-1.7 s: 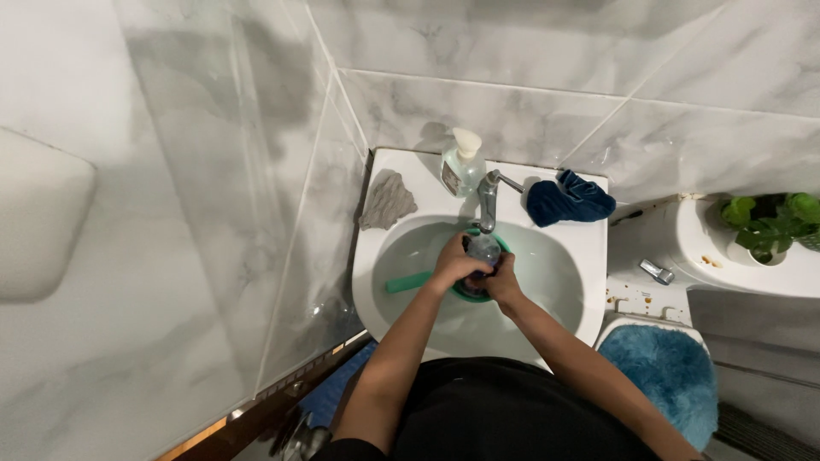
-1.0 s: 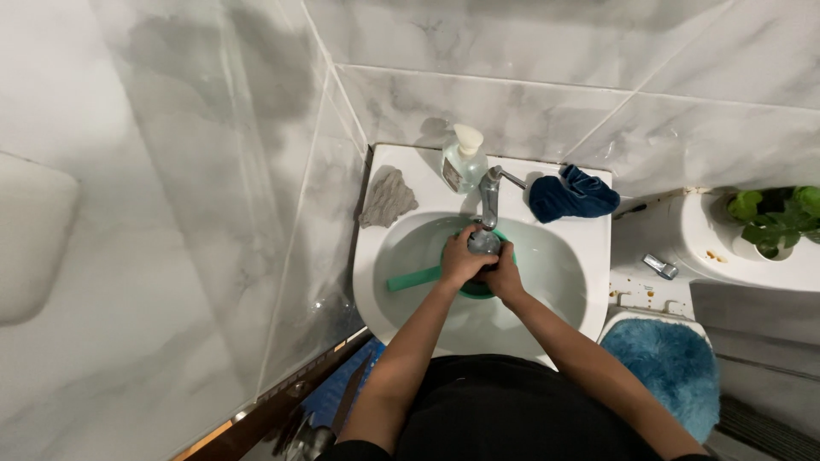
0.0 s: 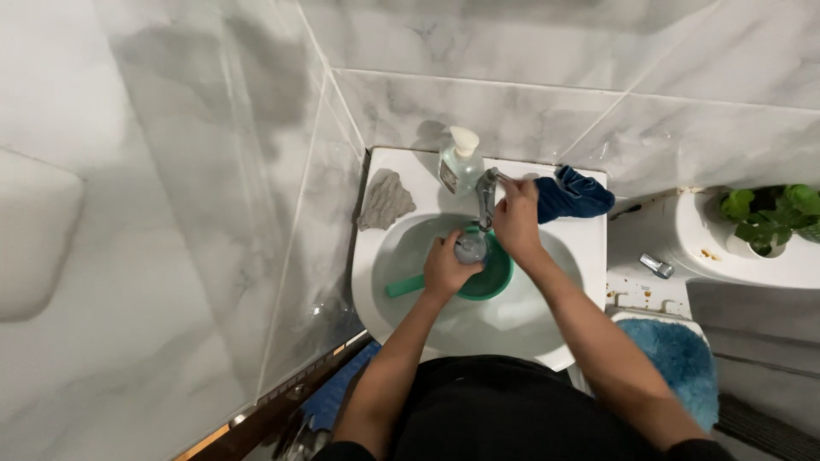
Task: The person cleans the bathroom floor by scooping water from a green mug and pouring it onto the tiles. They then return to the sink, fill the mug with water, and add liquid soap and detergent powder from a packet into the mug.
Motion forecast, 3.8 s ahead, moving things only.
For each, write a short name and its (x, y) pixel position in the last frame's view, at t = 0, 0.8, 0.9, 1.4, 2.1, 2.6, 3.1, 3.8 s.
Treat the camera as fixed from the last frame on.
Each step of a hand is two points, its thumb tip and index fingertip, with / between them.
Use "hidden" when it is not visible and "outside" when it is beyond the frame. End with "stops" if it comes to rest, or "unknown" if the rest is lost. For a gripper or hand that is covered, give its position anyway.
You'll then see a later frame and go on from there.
clear bottle with purple label: (470, 248) (475, 252) (499, 263) (603, 312) (733, 382) (720, 336) (717, 354) (686, 405)
black pump cap with tube: hidden (450, 249) (458, 248) (520, 262) (631, 313) (622, 284) (601, 297) (589, 335)
left hand: (481, 266)/(459, 234) (488, 267)/(466, 229) (488, 256)/(477, 231) (530, 269)/(529, 255) (646, 328)/(638, 319) (636, 291)/(621, 286) (620, 304)/(604, 299) (611, 347)/(594, 335)
right hand: (505, 202)/(498, 182) (474, 284)/(471, 224) (491, 279)/(497, 224) (589, 320)/(618, 266) (739, 400)/(709, 355) (725, 355)/(705, 314) (725, 369)/(706, 330) (695, 421)/(676, 380)

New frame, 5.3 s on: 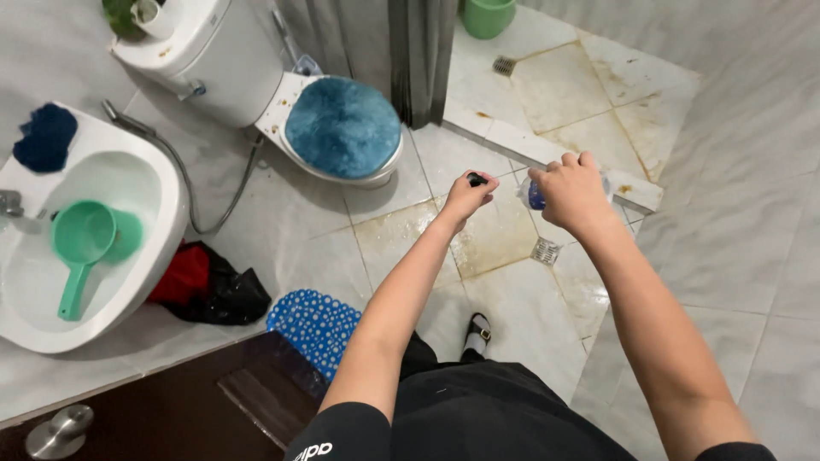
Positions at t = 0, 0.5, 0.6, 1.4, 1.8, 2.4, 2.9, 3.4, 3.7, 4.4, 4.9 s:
clear bottle with purple label: (545, 193) (551, 185) (539, 184) (629, 202) (561, 218) (267, 211) (100, 230) (28, 203) (23, 199) outside outside
black pump cap with tube: (477, 181) (466, 173) (458, 167) (515, 195) (444, 204) (181, 240) (11, 300) (61, 274) (73, 270) (87, 265) (83, 260)
left hand: (498, 180)/(491, 180) (479, 160)/(480, 171) (469, 153)/(472, 163) (534, 195)/(537, 180) (458, 195)/(459, 192) (196, 229)/(191, 222) (19, 282)/(5, 285) (63, 261)/(51, 266) (71, 259)/(60, 264) (88, 255)/(85, 262) (88, 255)/(79, 256)
right hand: (555, 203)/(539, 175) (552, 204)/(546, 161) (538, 202)/(533, 157) (613, 225)/(631, 179) (551, 236)/(561, 193) (284, 237)/(267, 183) (136, 251)/(105, 206) (50, 221)/(26, 183) (46, 217)/(21, 176) (1, 192)/outside outside

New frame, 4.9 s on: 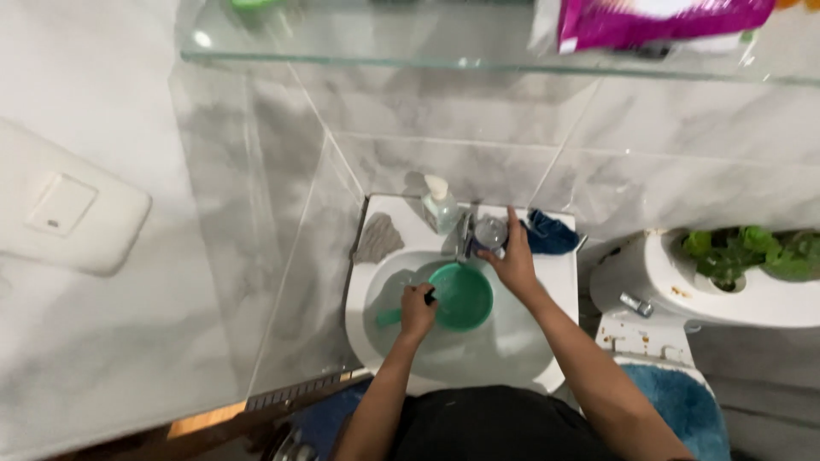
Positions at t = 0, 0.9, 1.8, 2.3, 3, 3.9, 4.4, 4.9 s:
pink Surf detergent sachet: hidden (652, 10) (760, 50) (505, 238) (480, 310) (498, 302) (505, 293) (505, 293)
pink Surf detergent sachet: hidden hidden (592, 89) (487, 192) (428, 250) (465, 312) (461, 304) (460, 305)
left hand: (436, 302)/(432, 291) (539, 216)/(540, 201) (509, 125)/(568, 73) (445, 263)/(443, 241) (487, 294)/(479, 288) (476, 275)/(480, 280) (480, 290)/(469, 290) (470, 284)/(474, 280)
right hand: (478, 253)/(512, 206) (576, 223)/(582, 210) (741, 153)/outside (524, 287)/(528, 281) (486, 312)/(490, 294) (489, 279)/(485, 286) (511, 270)/(504, 275) (513, 274)/(506, 287)

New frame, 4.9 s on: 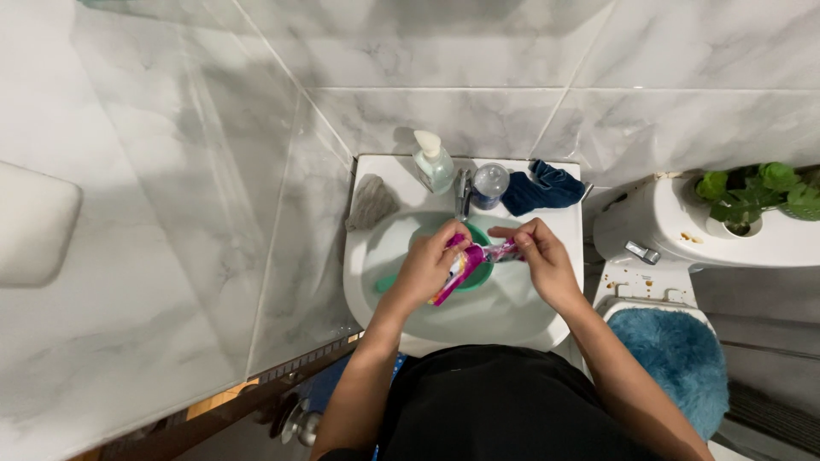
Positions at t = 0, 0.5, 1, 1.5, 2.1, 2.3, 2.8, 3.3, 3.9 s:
pink Surf detergent sachet: (506, 250) (477, 274) (490, 265) (536, 254) (510, 255) stops
pink Surf detergent sachet: (459, 268) (447, 272) (430, 247) (438, 260) (456, 337) (456, 381) (417, 430) (419, 382) (420, 341)
black and red plastic trash bag: hidden hidden hidden hidden hidden hidden (371, 322) (371, 322) (407, 260)
left hand: (468, 245)/(473, 240) (450, 250)/(460, 243) (424, 224)/(432, 220) (436, 237)/(440, 230) (442, 307)/(441, 311) (443, 353)/(439, 349) (417, 419)/(407, 413) (417, 374)/(408, 372) (420, 335)/(413, 333)
right hand: (515, 231)/(507, 244) (477, 267)/(475, 263) (493, 252)/(492, 257) (543, 241)/(540, 247) (532, 271)/(537, 260) (531, 283)/(540, 264) (432, 419)/(430, 408) (442, 342)/(442, 338) (420, 264)/(425, 267)

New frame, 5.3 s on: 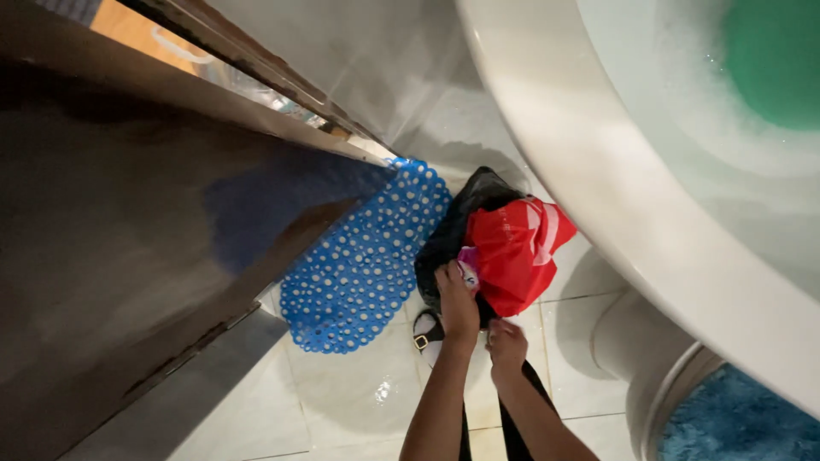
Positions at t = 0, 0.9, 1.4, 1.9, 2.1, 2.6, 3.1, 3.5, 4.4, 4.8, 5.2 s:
pink Surf detergent sachet: (468, 269) (480, 298) (480, 298) (480, 298) (480, 298) (480, 298) (480, 298) hidden hidden hidden hidden
black and red plastic trash bag: (493, 250) (534, 314) (534, 314) (534, 314) (534, 314) (534, 314) (534, 314) hidden hidden hidden hidden
left hand: (471, 291)/(457, 262) (486, 350)/(466, 318) (475, 408)/(453, 366) (481, 384)/(466, 349) (497, 392)/(482, 357) (520, 404)/(500, 370) (549, 375)/(525, 344) (729, 375)/(675, 339) outside outside outside
right hand: (496, 331)/(493, 323) (506, 360)/(506, 356) (527, 444)/(528, 419) (544, 445)/(536, 418) (544, 435)/(543, 406) (581, 392)/(580, 363) (653, 372)/(637, 338) outside/(719, 403) unknown

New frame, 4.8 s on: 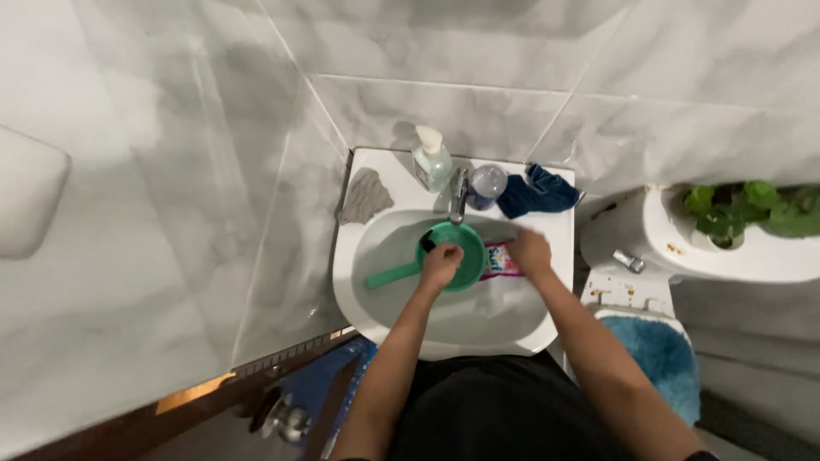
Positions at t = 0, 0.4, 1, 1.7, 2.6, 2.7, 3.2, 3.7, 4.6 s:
pink Surf detergent sachet: (501, 260) (497, 258) (496, 254) (498, 216) (532, 171) (532, 169) (533, 162) (530, 163) (523, 160)
left hand: (463, 250)/(459, 251) (489, 281)/(482, 279) (507, 269)/(500, 235) (500, 218)/(493, 217) (511, 160)/(503, 149) (512, 157)/(502, 146) (506, 160)/(497, 153) (501, 166)/(489, 170) (499, 171)/(488, 174)
right hand: (510, 241)/(518, 245) (509, 255)/(509, 237) (507, 254)/(503, 247) (497, 250)/(508, 222) (525, 192)/(539, 176) (525, 196)/(540, 179) (533, 183)/(548, 164) (532, 180)/(547, 161) (525, 177)/(540, 156)

